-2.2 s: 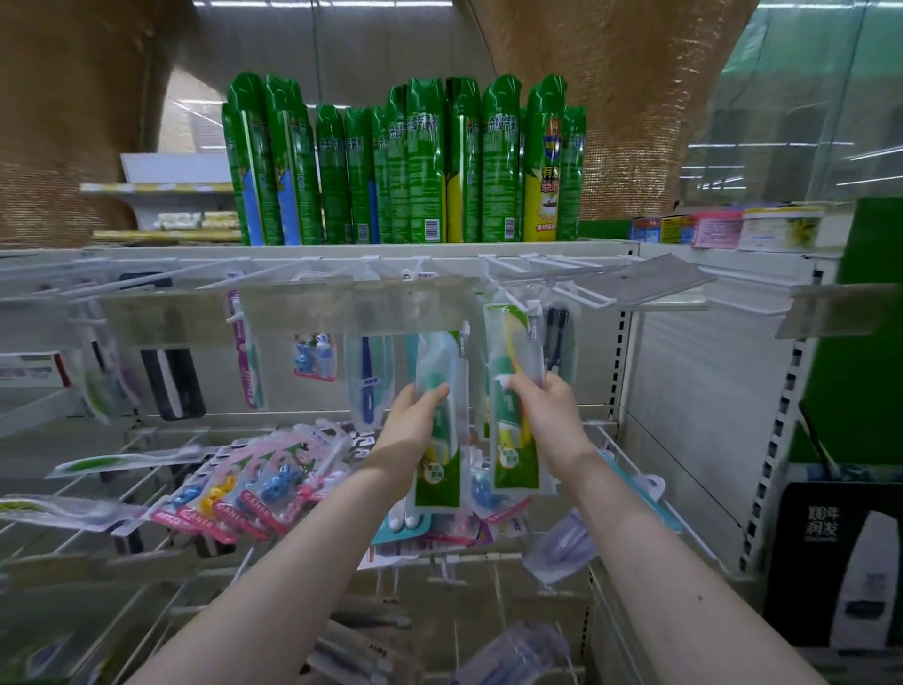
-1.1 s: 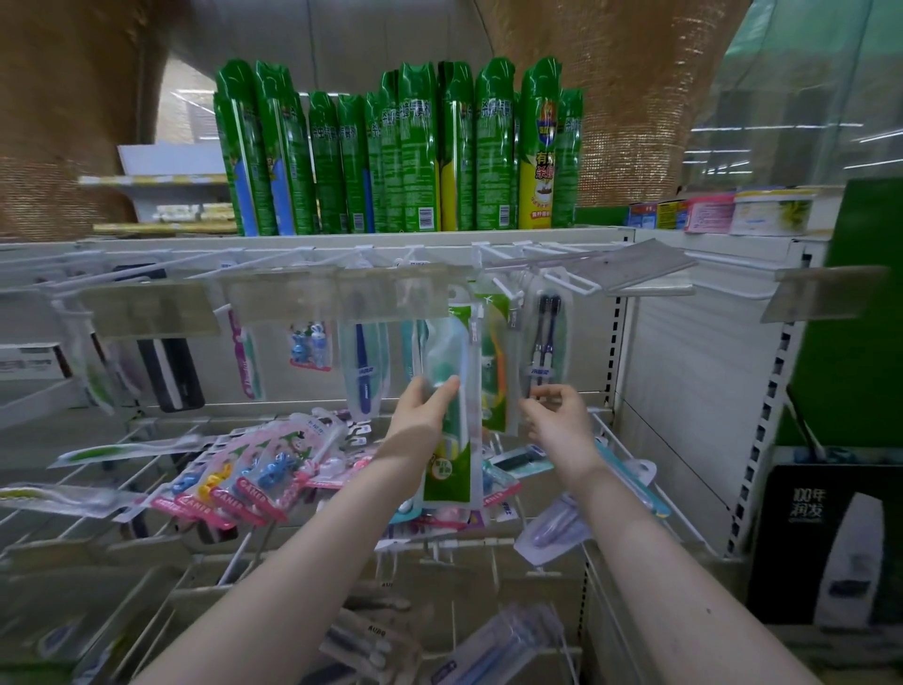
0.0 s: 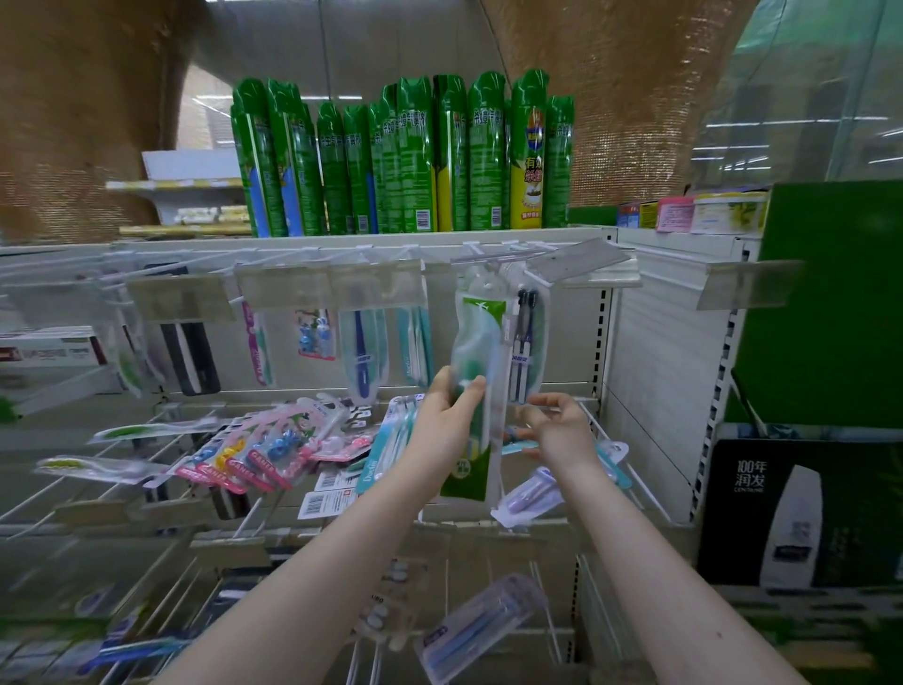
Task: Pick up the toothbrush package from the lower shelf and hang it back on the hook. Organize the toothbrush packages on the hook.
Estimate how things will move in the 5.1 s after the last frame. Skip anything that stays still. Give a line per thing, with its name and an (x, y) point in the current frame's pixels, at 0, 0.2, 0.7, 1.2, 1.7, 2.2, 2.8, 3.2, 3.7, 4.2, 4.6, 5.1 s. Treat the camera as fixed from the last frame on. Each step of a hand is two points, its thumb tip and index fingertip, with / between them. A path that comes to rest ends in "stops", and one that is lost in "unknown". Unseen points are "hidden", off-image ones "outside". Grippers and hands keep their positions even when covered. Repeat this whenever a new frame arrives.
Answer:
green toothbrush pack with green brush: (476, 384) (476, 381) (473, 360) (474, 352) stops
teal twin toothbrush pack: (387, 442) (387, 442) (387, 442) (387, 442) (387, 442) (387, 442) (387, 442) (375, 435) (386, 431) (392, 414) (440, 408) (456, 417)
teal twin toothbrush pack: (612, 466) (612, 466) (612, 466) (612, 466) (612, 466) (612, 466) (612, 466) (612, 466) (612, 466) (612, 466) (612, 466) (567, 442)
left hand: (481, 371)/(482, 371) (478, 372)/(480, 375) (474, 342)/(476, 354) (478, 340)/(476, 347) (468, 363)/(448, 358) (445, 412)/(435, 408) (396, 445)/(383, 436) (412, 429)/(380, 412) (420, 438)/(393, 415) (429, 412)/(398, 403) (465, 412)/(428, 398) (481, 422)/(422, 393)
right hand: (519, 406)/(522, 399) (521, 404)/(524, 396) (510, 390)/(516, 380) (509, 390)/(514, 381) (514, 402)/(522, 393) (509, 440)/(515, 431) (461, 451)/(467, 441) (434, 418)/(436, 414) (431, 418)/(432, 410) (459, 412)/(462, 405) (517, 412)/(527, 399) (546, 458)/(580, 427)

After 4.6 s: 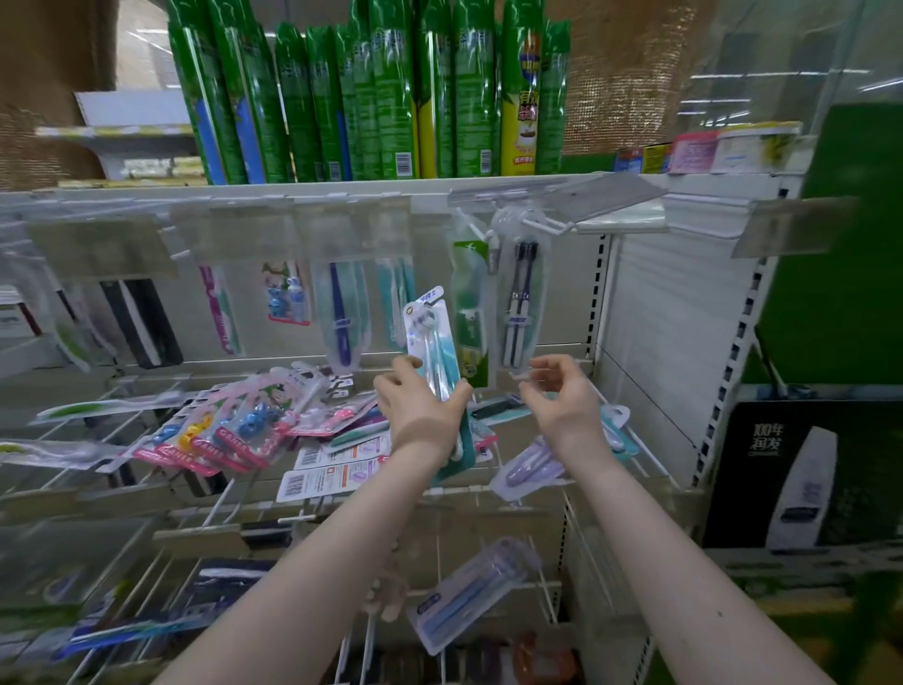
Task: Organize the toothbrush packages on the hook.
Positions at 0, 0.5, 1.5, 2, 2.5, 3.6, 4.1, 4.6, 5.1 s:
teal twin toothbrush pack: (439, 379) (452, 388) (482, 426) (431, 419) (274, 380) (292, 344) (300, 341) (310, 337) (312, 333)
teal twin toothbrush pack: (610, 429) (569, 408) (610, 393) (553, 361) (402, 358) (401, 330) (397, 317) (400, 304) (405, 301)
left hand: (460, 380)/(418, 365) (479, 390)/(411, 360) (477, 400)/(406, 384) (439, 394)/(391, 379) (335, 360)/(296, 350) (349, 333)/(315, 324) (354, 333)/(320, 321) (359, 331)/(324, 316) (361, 327)/(325, 309)
right hand: (518, 378)/(529, 364) (546, 425)/(582, 392) (613, 417)/(632, 390) (551, 410)/(593, 352) (410, 382)/(446, 341) (398, 331)/(432, 298) (392, 304)/(430, 281) (405, 318)/(428, 273) (407, 325)/(431, 282)

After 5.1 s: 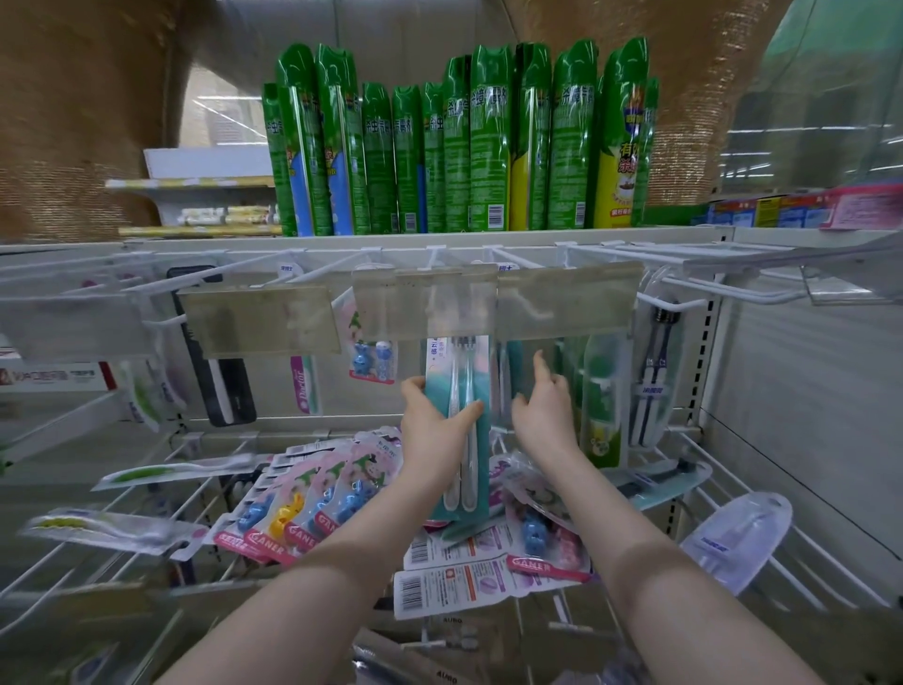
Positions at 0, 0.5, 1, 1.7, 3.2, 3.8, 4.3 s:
teal twin toothbrush pack: (460, 414) (472, 420) (480, 426) (485, 414) (496, 363) (498, 370) (498, 362)
left hand: (482, 396)/(437, 373) (496, 410)/(452, 384) (509, 412)/(462, 387) (517, 407)/(464, 375) (512, 359)/(471, 349) (516, 393)/(468, 364) (512, 434)/(480, 402)
right hand: (520, 392)/(545, 343) (521, 402)/(522, 369) (533, 418)/(531, 392) (542, 426)/(539, 405) (539, 387)/(536, 369) (532, 398)/(529, 380) (528, 422)/(527, 399)

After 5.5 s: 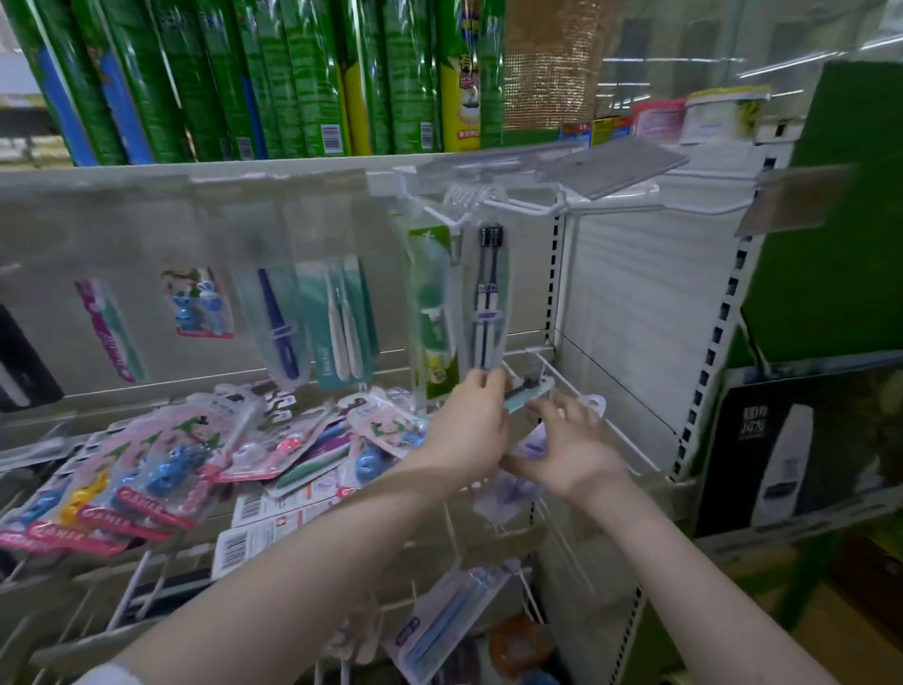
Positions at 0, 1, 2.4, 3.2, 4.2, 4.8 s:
lavender toothbrush pack with white brush: (525, 466) (566, 440) (509, 420) outside outside (8, 453)
pale blue toothbrush pack with black brush: (514, 401) (535, 389) (474, 388) (160, 435) (194, 404) (199, 405)
left hand: (503, 407)/(506, 381) (530, 400)/(529, 380) (495, 400)/(467, 371) (84, 485)/(90, 427) (148, 396)/(148, 387) (157, 391)/(153, 380)
right hand: (500, 453)/(526, 395) (535, 431)/(540, 422) (478, 424)/(532, 342) (74, 488)/(143, 386) (178, 400)/(191, 385) (203, 381)/(219, 372)

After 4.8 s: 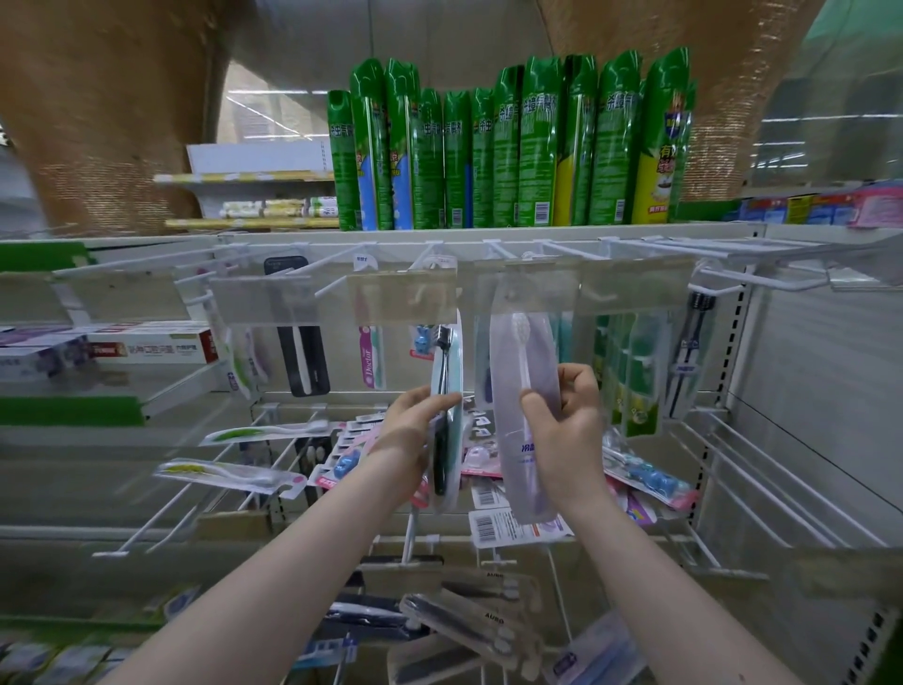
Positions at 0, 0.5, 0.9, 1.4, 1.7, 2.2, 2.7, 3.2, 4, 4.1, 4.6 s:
lavender toothbrush pack with white brush: (525, 405) (512, 386) (503, 367) (503, 355) (504, 351) (492, 342) (492, 342) hidden hidden hidden hidden
pale blue toothbrush pack with black brush: (447, 410) (451, 399) (445, 392) (446, 386) (444, 383) (454, 399) (470, 421) (502, 401) (511, 385) stops
left hand: (464, 392)/(440, 385) (468, 383)/(445, 376) (458, 371)/(437, 362) (460, 368)/(438, 359) (458, 365)/(434, 359) (446, 383)/(439, 375) (460, 407)/(460, 407) (448, 414)/(458, 421) (465, 397)/(474, 408) (476, 393)/(487, 404) (496, 388)/(497, 394)
right hand: (520, 387)/(540, 382) (510, 360)/(523, 357) (502, 338)/(517, 335) (505, 334)/(520, 329) (506, 339)/(521, 333) (503, 362)/(521, 346) (480, 400)/(481, 387) (513, 399)/(511, 391) (521, 382)/(520, 375) (523, 378)/(521, 369) (518, 369)/(516, 355)

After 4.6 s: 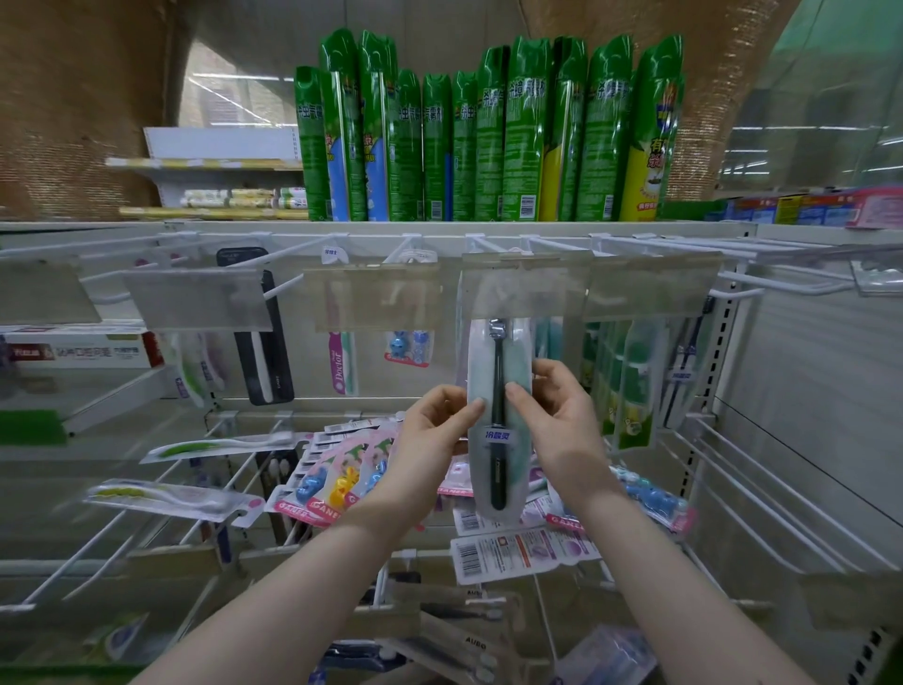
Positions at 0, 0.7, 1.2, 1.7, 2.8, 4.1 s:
pale blue toothbrush pack with black brush: (498, 403) (476, 363) (478, 361) (483, 351) stops
children's toothbrush pack with pink figure: (478, 471) (478, 471) (478, 471) (478, 471) (509, 469) (307, 447)
children's toothbrush pack with panda picture: (650, 499) (650, 499) (650, 499) (650, 499) (598, 474) (364, 419)
left hand: (483, 401)/(484, 407) (462, 352)/(456, 364) (465, 364)/(443, 370) (474, 410)/(453, 402) (523, 467)/(497, 450) (304, 415)/(332, 426)
right hand: (509, 380)/(507, 364) (529, 409)/(536, 388) (543, 430)/(549, 409) (575, 442)/(579, 422) (585, 489)/(594, 453) (328, 444)/(411, 393)

